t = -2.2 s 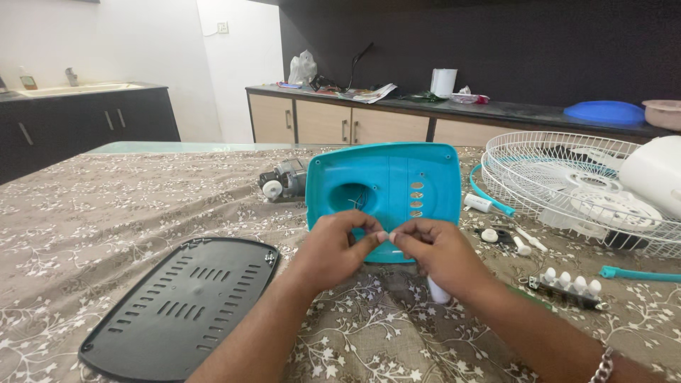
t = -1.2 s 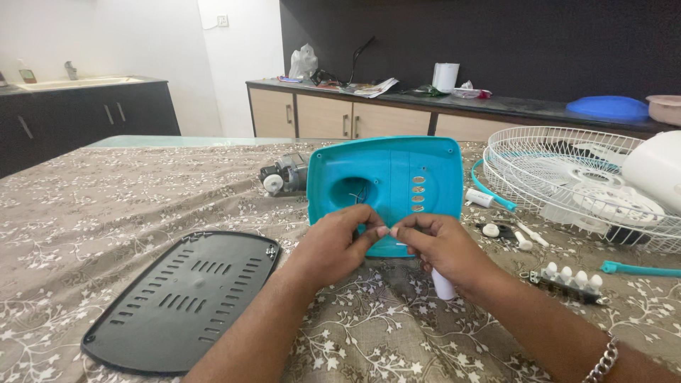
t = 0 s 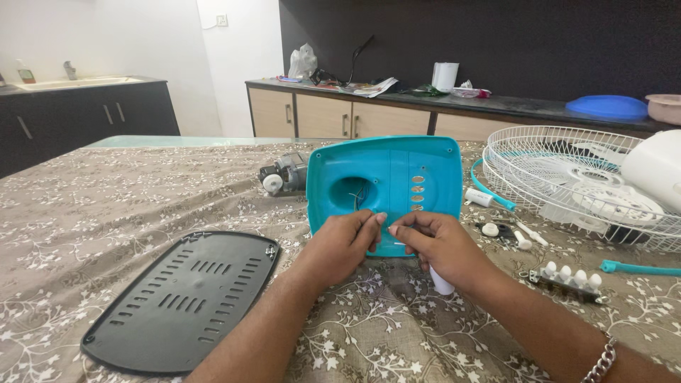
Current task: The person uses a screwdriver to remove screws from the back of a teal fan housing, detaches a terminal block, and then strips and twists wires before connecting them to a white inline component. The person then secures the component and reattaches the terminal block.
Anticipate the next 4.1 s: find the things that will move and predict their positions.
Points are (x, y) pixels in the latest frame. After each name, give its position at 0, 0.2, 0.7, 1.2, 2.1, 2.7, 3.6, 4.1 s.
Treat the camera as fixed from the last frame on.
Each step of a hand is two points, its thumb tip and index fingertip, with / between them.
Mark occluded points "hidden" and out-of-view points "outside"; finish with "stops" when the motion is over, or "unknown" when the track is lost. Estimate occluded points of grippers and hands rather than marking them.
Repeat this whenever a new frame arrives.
white capacitor with wires: (441, 281) (440, 281) (446, 268) (444, 269) (436, 267) (433, 268) stops
left hand: (381, 217)/(372, 238) (377, 217)/(375, 226) (359, 202)/(353, 204) (315, 183)/(302, 182) (394, 214)/(375, 192) (396, 224)/(399, 224) (346, 230)/(362, 205) (367, 196)/(365, 192)
right hand: (394, 230)/(393, 238) (396, 229)/(393, 236) (419, 206)/(415, 216) (419, 210)/(409, 216) (417, 214)/(408, 210) (412, 216)/(413, 210) (411, 219)/(398, 218) (404, 220)/(399, 218)

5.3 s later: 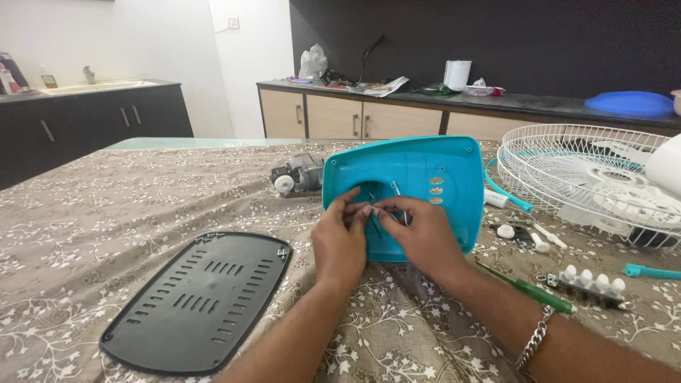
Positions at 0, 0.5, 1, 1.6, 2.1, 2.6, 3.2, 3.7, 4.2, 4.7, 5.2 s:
left hand: (366, 208)/(357, 190) (367, 209)/(365, 206) (368, 213)/(364, 215) (355, 214)/(352, 202) (360, 213)/(370, 207) (366, 210)/(360, 218) (361, 205)/(367, 200) (365, 206)/(360, 206) (357, 200)/(359, 210) (365, 210)/(367, 205) (368, 203)/(376, 212)

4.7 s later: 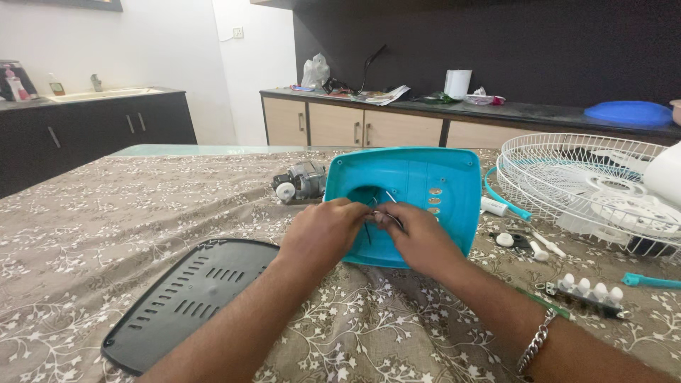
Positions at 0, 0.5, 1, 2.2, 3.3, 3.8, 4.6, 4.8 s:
left hand: (365, 217)/(367, 212) (368, 210)/(376, 218) (369, 218)/(368, 211) (364, 199)/(362, 198) (370, 210)/(353, 194) (372, 211)/(353, 193) (363, 213)/(350, 198) (362, 214)/(351, 195)
right hand: (380, 218)/(374, 214) (388, 222)/(378, 208) (382, 220)/(379, 212) (397, 209)/(397, 194) (382, 209)/(383, 204) (383, 211)/(384, 206) stops

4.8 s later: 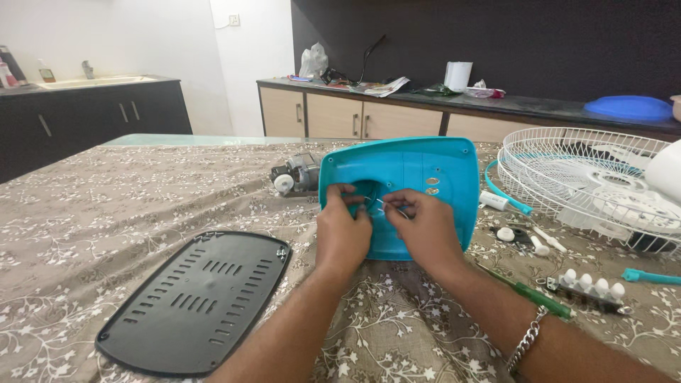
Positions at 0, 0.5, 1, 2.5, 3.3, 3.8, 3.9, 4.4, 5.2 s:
white capacitor with wires: hidden (412, 258) (382, 250) (373, 238) stops
small metal screw: hidden hidden hidden hidden (365, 227) hidden hidden hidden (425, 204)
left hand: (360, 207)/(349, 188) (413, 252)/(383, 237) (394, 247)/(367, 236) (279, 258)/(280, 255) (354, 228)/(350, 225) (358, 247)/(349, 230) (327, 215)/(311, 212) (284, 249)/(279, 242) (387, 241)/(363, 206)
right hand: (386, 207)/(386, 200) (393, 209)/(394, 198) (421, 237)/(440, 211) (370, 267)/(384, 272) (386, 222)/(367, 226) (387, 240)/(374, 241) (389, 238)/(378, 236) (393, 237)/(382, 239) (428, 208)/(417, 212)

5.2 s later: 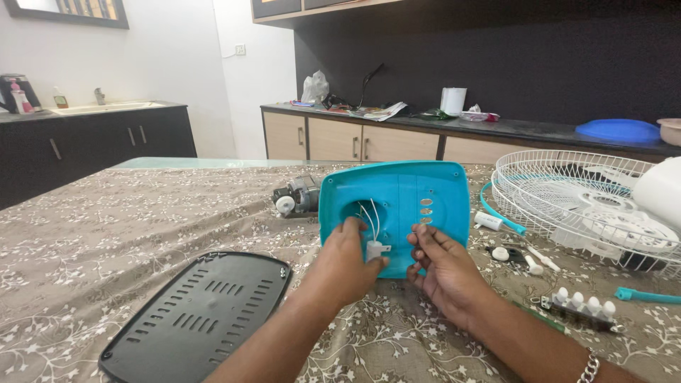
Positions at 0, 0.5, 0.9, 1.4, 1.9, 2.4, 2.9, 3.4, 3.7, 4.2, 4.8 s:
white capacitor with wires: (375, 254) (382, 227) (377, 214) (369, 214) (370, 214) (386, 218) (377, 218) stops
small metal screw: (420, 224) (412, 224) hidden hidden hidden hidden hidden hidden (386, 205) (384, 207) hidden
left hand: (384, 260)/(361, 226) (389, 223)/(360, 198) (383, 210)/(375, 200) (384, 218)/(366, 202) (383, 218)/(366, 203) (396, 215)/(387, 203) (387, 214)/(378, 203) (384, 217)/(378, 202) stops
right hand: (424, 228)/(413, 232) (416, 233)/(410, 230) (412, 241)/(410, 238) (414, 234)/(426, 226) (435, 206)/(457, 191) (451, 200)/(455, 205) (473, 195)/(454, 213) (456, 166)/(451, 157) (392, 201)/(386, 195) (393, 217)/(388, 212) (388, 213)/(385, 209)

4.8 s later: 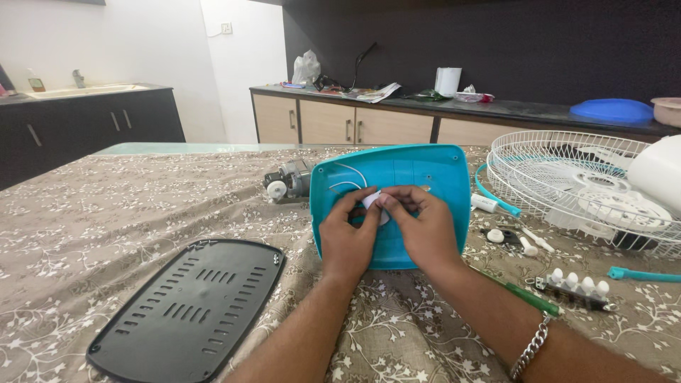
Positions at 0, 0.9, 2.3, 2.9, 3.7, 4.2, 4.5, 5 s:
teal fan base housing: (389, 207) (389, 207) (394, 206) (392, 207) (402, 208) stops
white capacitor with wires: (375, 203) (375, 206) (378, 205) (376, 210) (385, 212) (382, 203) (377, 201) hidden
green screwdriver: (521, 294) hidden hidden (514, 289) (485, 140) (431, 193) (395, 223) (376, 236)
left hand: (377, 205)/(372, 189) (374, 208)/(369, 185) (378, 205)/(362, 191) (377, 205)/(370, 180) (389, 208)/(383, 191) (386, 203)/(379, 190) (380, 209)/(378, 192) (368, 217)/(380, 195)
right hand: (384, 199)/(381, 195) (384, 202)/(379, 190) (394, 203)/(404, 204) (508, 312)/(513, 294) (479, 153)/(476, 135) (412, 200)/(413, 190) (397, 229)/(385, 211) (382, 235)/(364, 218)

